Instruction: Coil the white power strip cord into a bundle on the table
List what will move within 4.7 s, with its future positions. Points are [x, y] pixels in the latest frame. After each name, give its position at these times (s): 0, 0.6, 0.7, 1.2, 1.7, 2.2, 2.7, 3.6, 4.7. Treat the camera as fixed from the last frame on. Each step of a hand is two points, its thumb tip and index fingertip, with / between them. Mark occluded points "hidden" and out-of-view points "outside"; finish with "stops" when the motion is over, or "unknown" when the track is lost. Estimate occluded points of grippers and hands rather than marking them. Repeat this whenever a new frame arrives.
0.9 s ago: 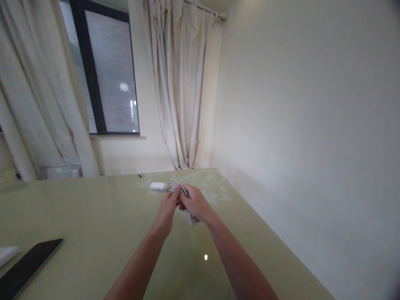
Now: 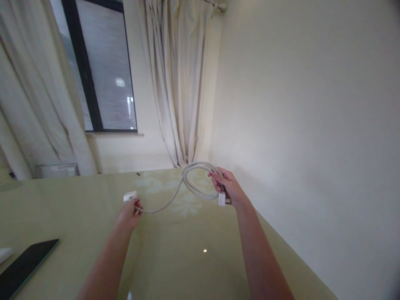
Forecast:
white power strip with cord: [182, 182] [174, 194] [173, 196] [172, 202] [172, 203] [166, 205] [170, 211] [152, 194] [168, 220]
left hand: [137, 192]/[138, 193] [173, 185]/[174, 192] [169, 185]/[172, 192] [178, 198]/[172, 195] [177, 184]/[174, 197] [168, 177]/[173, 188] [179, 186]/[180, 184] [149, 170]/[145, 167] [145, 180]/[144, 182]
right hand: [212, 172]/[209, 176] [207, 179]/[204, 185] [206, 179]/[203, 185] [198, 184]/[201, 189] [197, 186]/[196, 185] [208, 176]/[204, 174] [194, 183]/[191, 185] [180, 220]/[178, 219] [235, 163]/[235, 163]

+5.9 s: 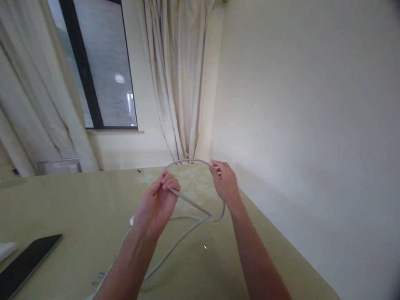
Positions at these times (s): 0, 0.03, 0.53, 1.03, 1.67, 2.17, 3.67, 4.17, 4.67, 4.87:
white power strip with cord: [178, 216] [178, 216] [172, 219] [183, 208] [195, 182] [182, 168] [189, 196] [199, 215] [182, 192] [183, 191]
left hand: [163, 175]/[162, 173] [161, 176]/[161, 172] [154, 172]/[161, 185] [145, 164]/[211, 163] [209, 186]/[205, 177] [189, 162]/[190, 168] [178, 189]/[175, 192] [138, 215]/[139, 219] [159, 186]/[159, 190] [153, 190]/[147, 198]
right hand: [211, 164]/[208, 164] [209, 165]/[206, 163] [214, 164]/[209, 170] [185, 78]/[193, 97] [223, 59]/[223, 85] unknown

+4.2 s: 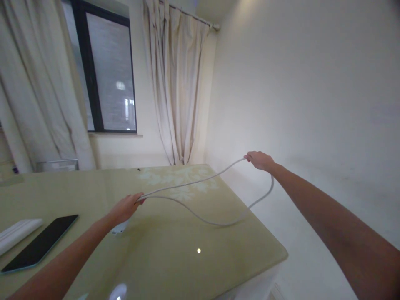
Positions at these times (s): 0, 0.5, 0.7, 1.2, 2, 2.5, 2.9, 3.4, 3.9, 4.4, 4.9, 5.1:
white power strip with cord: [191, 200] [178, 180] [179, 180] [179, 176] [177, 190] [175, 208] [176, 191] [177, 179] [172, 179] [179, 180] [173, 182] [173, 184]
left hand: [141, 201]/[142, 204] [161, 174]/[160, 179] [156, 178]/[150, 185] [141, 188]/[135, 195] [125, 189]/[130, 189] [154, 205]/[155, 206] [159, 188]/[158, 190] [170, 183]/[169, 190] [160, 174]/[160, 171] [171, 181]/[173, 173] [171, 182]/[172, 176] [170, 180]/[171, 175]
right hand: [244, 157]/[247, 162] [178, 182]/[178, 176] [185, 177]/[187, 183] [216, 165]/[218, 167] [214, 175]/[217, 174] [195, 181]/[194, 183] [165, 181]/[161, 187] [177, 169]/[171, 171] [175, 172]/[170, 172] [173, 170]/[172, 183] [174, 185]/[170, 167] [179, 178]/[172, 177]

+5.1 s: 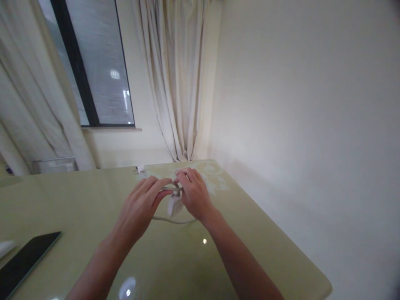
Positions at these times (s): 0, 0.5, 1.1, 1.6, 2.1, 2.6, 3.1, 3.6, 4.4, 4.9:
white power strip with cord: [175, 195] [172, 219] [201, 211] [199, 186] [177, 201] [170, 214] [164, 211] [172, 197] [168, 192] [169, 192]
left hand: [170, 192]/[171, 182] [156, 180]/[161, 176] [130, 177]/[127, 179] unknown
right hand: [182, 185]/[173, 184] [164, 214]/[160, 197] [234, 230]/[226, 226] [257, 168]/[253, 185] unknown

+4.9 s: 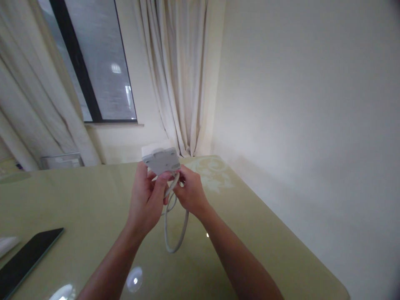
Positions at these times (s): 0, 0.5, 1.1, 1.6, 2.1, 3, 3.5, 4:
white power strip with cord: [170, 192] [169, 203] [167, 212] [178, 215] [177, 238] [175, 216] [178, 225] [179, 230]
left hand: [168, 170]/[162, 168] [152, 160]/[157, 163] [162, 172]/[157, 166] [154, 174]/[150, 174] [169, 185]/[161, 185] [147, 191]/[135, 196] [157, 214]/[151, 197] [151, 207]/[149, 197]
right hand: [173, 182]/[167, 177] [173, 185]/[164, 178] [171, 193]/[161, 193] [208, 202]/[200, 202] [189, 211]/[193, 223] [219, 200]/[215, 205] [205, 203]/[209, 214] [213, 198]/[207, 208]

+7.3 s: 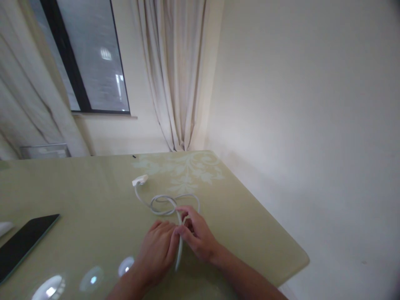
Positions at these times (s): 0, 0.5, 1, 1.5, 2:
left hand: [181, 229]/[175, 238] [129, 197]/[120, 218] [127, 200]/[126, 204] [149, 202]/[147, 204] [163, 214]/[160, 215]
right hand: [179, 228]/[176, 210] [191, 224]/[178, 215] [189, 216]/[178, 207] [188, 210]/[189, 195] [179, 236]/[176, 213]

